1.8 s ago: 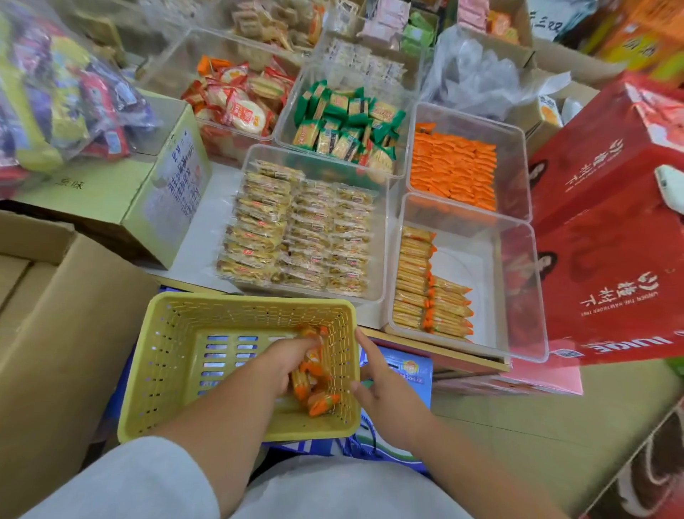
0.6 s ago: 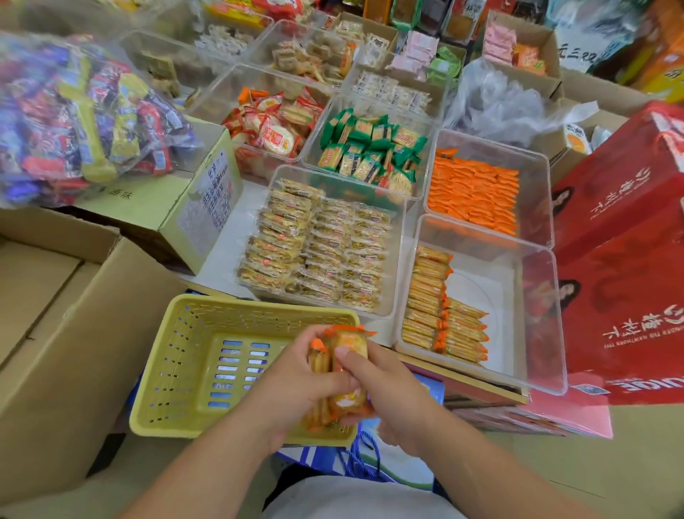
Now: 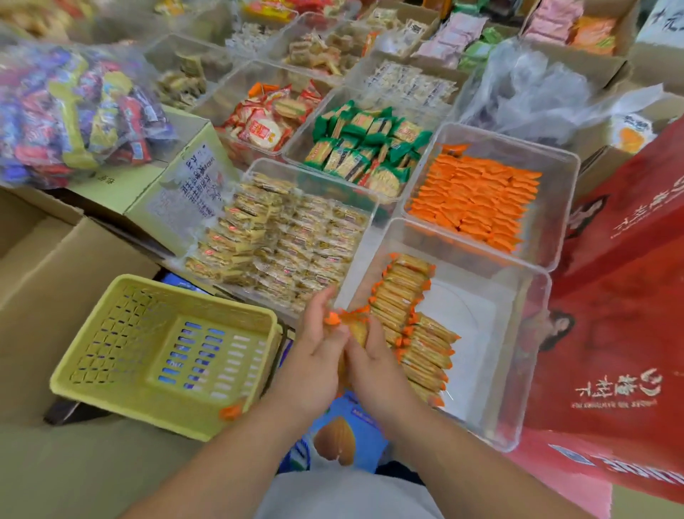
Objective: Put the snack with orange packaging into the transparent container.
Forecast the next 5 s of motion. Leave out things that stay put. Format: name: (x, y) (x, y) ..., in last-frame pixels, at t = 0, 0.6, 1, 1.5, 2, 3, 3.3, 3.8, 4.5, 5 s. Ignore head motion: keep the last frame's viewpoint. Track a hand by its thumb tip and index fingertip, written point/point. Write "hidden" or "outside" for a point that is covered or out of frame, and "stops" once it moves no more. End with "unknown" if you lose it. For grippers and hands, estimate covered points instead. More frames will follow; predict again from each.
bunch of orange-ended snack packets: (351, 337) (379, 336) (450, 282) (433, 308) (430, 313) (440, 301) (444, 308) stops
bunch of orange-ended snack packets: (233, 410) (233, 410) (233, 410) (233, 410) (233, 410) (233, 410) (248, 386) (245, 381) (247, 380) (205, 369)
left hand: (344, 323)/(345, 284) (378, 293)/(363, 282) (380, 344)/(339, 294) (375, 352)/(342, 294) (375, 352)/(342, 295) (239, 334)/(231, 345) (247, 405)/(256, 368) (241, 362)/(244, 367) (279, 361)/(276, 376) (235, 332)/(240, 346)
right hand: (341, 324)/(342, 304) (365, 330)/(395, 287) (434, 285)/(465, 279) (419, 308)/(443, 285) (442, 319)/(438, 285) (396, 322)/(417, 290) (260, 369)/(280, 335) (257, 396)/(251, 372) (256, 392)/(253, 364) (228, 373)/(254, 333)

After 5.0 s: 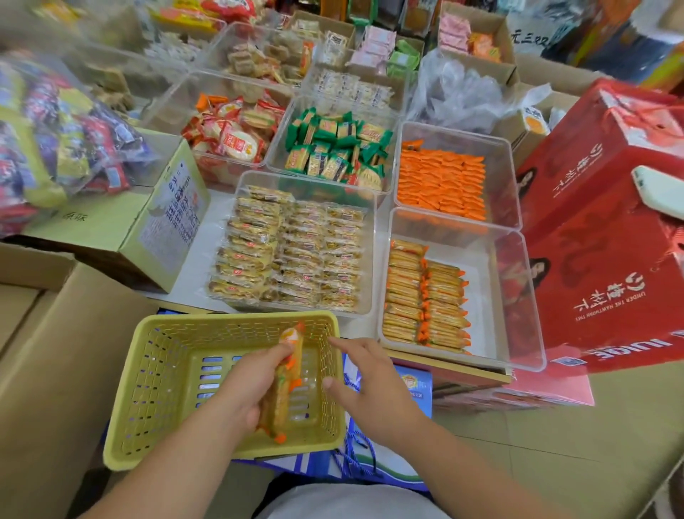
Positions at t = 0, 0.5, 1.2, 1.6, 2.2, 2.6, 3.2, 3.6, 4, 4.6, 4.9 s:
bunch of orange-ended snack packets: (281, 385) (371, 318) (480, 284) (488, 278) (483, 259) (458, 257) (449, 258) stops
left hand: (293, 343)/(298, 356) (358, 282)/(368, 292) (488, 272)/(478, 269) (499, 261)/(491, 271) (450, 287)/(435, 259) (444, 293)/(437, 268) (448, 292)/(450, 257) (447, 288)/(435, 268) (415, 294)/(394, 255) (419, 292)/(398, 255) (416, 295)/(396, 262)
right hand: (323, 376)/(327, 334) (381, 351)/(385, 310) (488, 289)/(491, 283) (485, 278)/(475, 266) (478, 265)/(490, 250) (471, 268)/(463, 247) (451, 261)/(456, 253) (447, 261)/(448, 252) (446, 261)/(472, 252) (446, 262)/(464, 249) (439, 275)/(456, 265)

